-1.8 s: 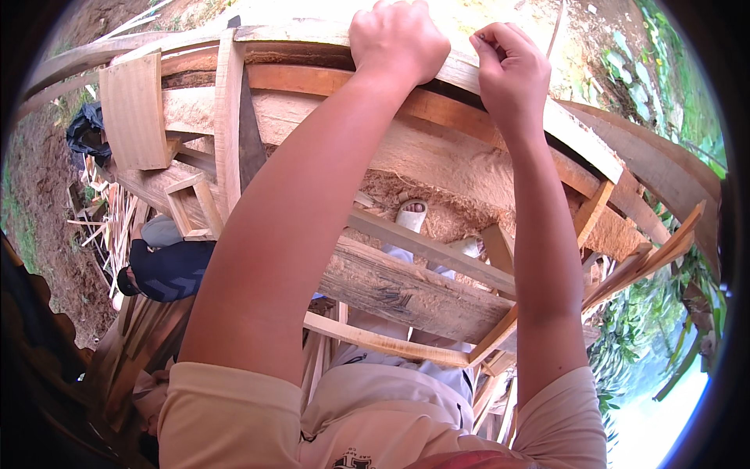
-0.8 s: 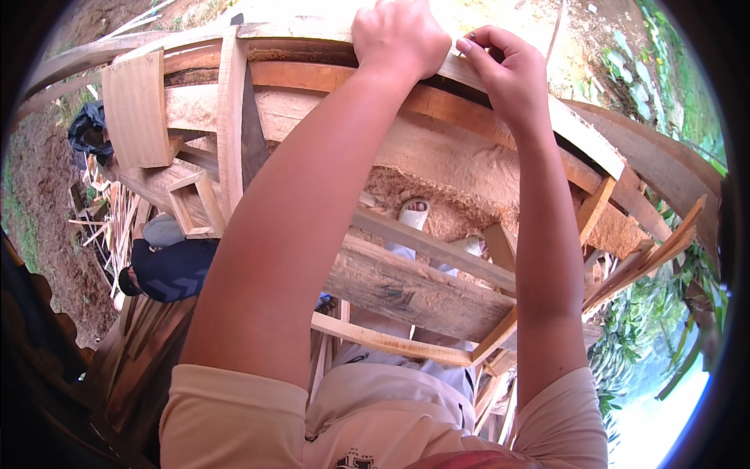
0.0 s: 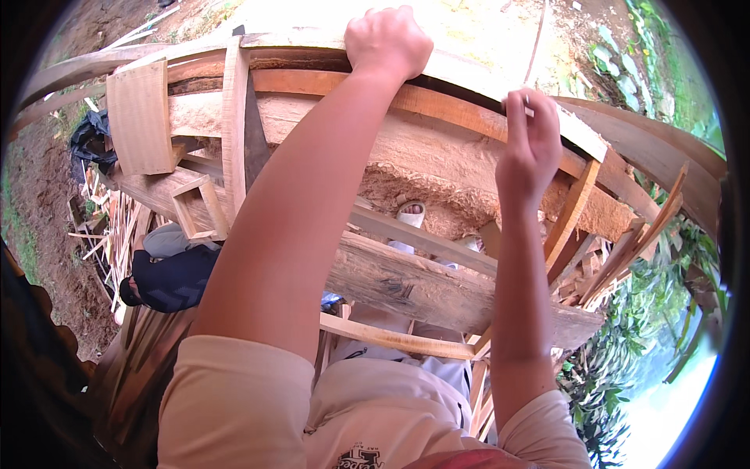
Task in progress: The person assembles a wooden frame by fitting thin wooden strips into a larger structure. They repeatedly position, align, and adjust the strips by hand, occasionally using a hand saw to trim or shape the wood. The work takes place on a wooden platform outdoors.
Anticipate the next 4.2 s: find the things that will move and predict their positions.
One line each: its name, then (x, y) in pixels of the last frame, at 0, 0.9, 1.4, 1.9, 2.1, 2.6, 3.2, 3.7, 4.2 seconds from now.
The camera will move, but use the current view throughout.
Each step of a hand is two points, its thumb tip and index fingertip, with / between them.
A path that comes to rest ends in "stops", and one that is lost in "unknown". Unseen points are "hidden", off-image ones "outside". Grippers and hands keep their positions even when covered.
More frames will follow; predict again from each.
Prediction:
pale flat wooden strip: (279, 40) (269, 39) (276, 46) (258, 40) (250, 40) (249, 45) stops
left hand: (408, 28)/(405, 13) (445, 22)/(423, 31) outside/(273, 4) (239, 28)/(221, 37) (231, 34)/(217, 41) (226, 47)/(207, 50) (227, 51)/(210, 51) stops
right hand: (513, 97)/(506, 98) (548, 222)/(530, 207) (488, 114)/(491, 83) (445, 81)/(444, 52) (426, 76)/(423, 45) (412, 75)/(406, 43) (413, 80)/(407, 47) (416, 80)/(414, 47) (408, 78)/(411, 43)

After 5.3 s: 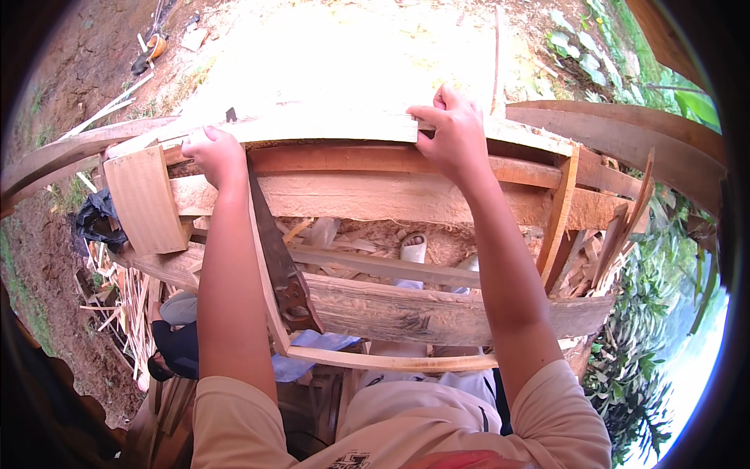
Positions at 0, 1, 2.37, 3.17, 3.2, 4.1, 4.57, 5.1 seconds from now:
right hand: (426, 131)/(413, 112) (435, 137)/(426, 116) (421, 142)/(419, 120) (426, 138)/(424, 114) (427, 138)/(424, 114) (421, 135)/(422, 114) (413, 139)/(420, 124) (413, 139)/(417, 121)

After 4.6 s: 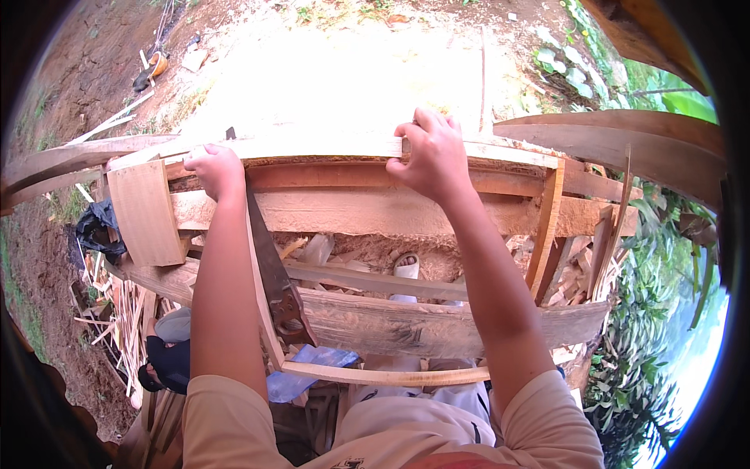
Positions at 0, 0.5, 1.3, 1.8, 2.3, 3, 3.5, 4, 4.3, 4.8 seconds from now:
pale flat wooden strip: (265, 148) (266, 147) (245, 155) (516, 195) (522, 170) (541, 181) (540, 177) (525, 184) (527, 183) (527, 192)
left hand: (209, 145)/(197, 162) (211, 147)/(196, 160) (169, 157)/(163, 153) (529, 112)/(510, 85) (535, 99)/(531, 81) (545, 169)/(553, 127) (556, 112)/(545, 83) (536, 114)/(518, 93) (538, 116)/(524, 95) (545, 127)/(533, 110)
right hand: (399, 157)/(405, 142) (400, 157)/(403, 140) (536, 307)/(541, 298) (550, 179)/(556, 158) (540, 183)/(550, 161) (544, 186)/(553, 163) stops

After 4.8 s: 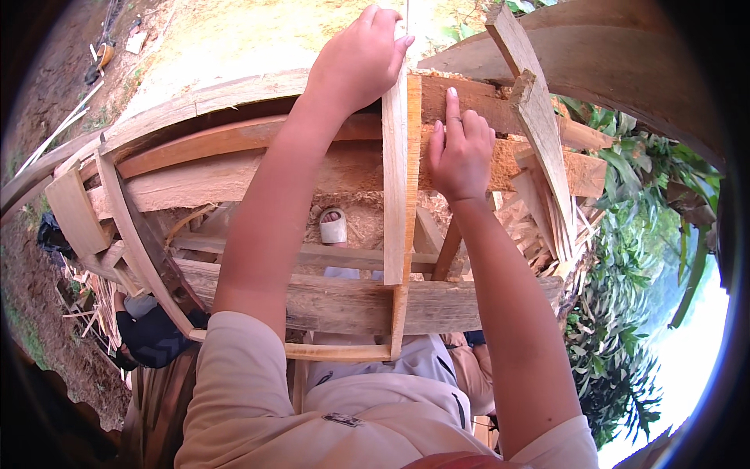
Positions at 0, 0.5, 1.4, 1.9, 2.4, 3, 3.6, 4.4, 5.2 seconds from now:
left hand: (411, 38)/(396, 20) (409, 39)/(391, 24) (421, 39)/(405, 21) (416, 41)/(406, 22) (415, 43)/(407, 18) (417, 40)/(405, 16) (415, 40)/(408, 21) (412, 37)/(406, 18) (404, 186)/(384, 147)

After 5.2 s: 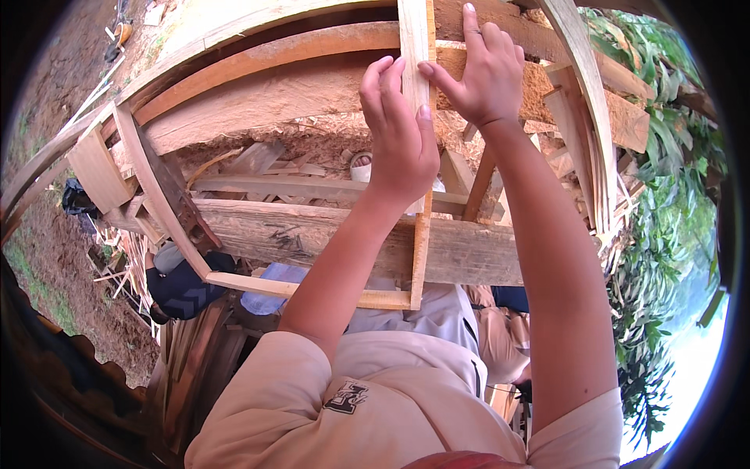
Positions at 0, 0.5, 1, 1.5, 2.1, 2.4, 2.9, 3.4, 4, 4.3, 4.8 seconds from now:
pale flat wooden strip: (414, 56) (415, 49) (418, 44) (431, 39) (427, 85) (420, 178) (422, 177) stops
left hand: (424, 102)/(399, 58) (426, 98)/(402, 73) (430, 99)/(412, 83) (439, 91)/(419, 75) (426, 79)/(405, 70) (426, 76)/(408, 67) stops
right hand: (420, 66)/(480, 6) (419, 64)/(474, 10) (422, 62)/(474, 9) (435, 53)/(477, 6) (480, 228)/(498, 199) (481, 215)/(485, 192) (442, 202)/(443, 192) (439, 201)/(441, 197) (434, 202)/(436, 200) (439, 198)/(442, 199) (438, 197)/(441, 200)

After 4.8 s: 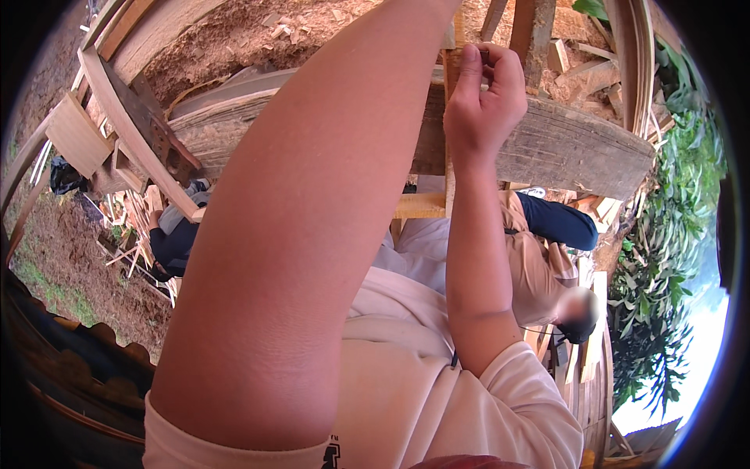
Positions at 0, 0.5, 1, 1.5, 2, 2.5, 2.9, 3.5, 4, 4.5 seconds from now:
small metal nail: (455, 49) (458, 45) (457, 47) (456, 48) (456, 48) (478, 63) (470, 58) (457, 49) stops

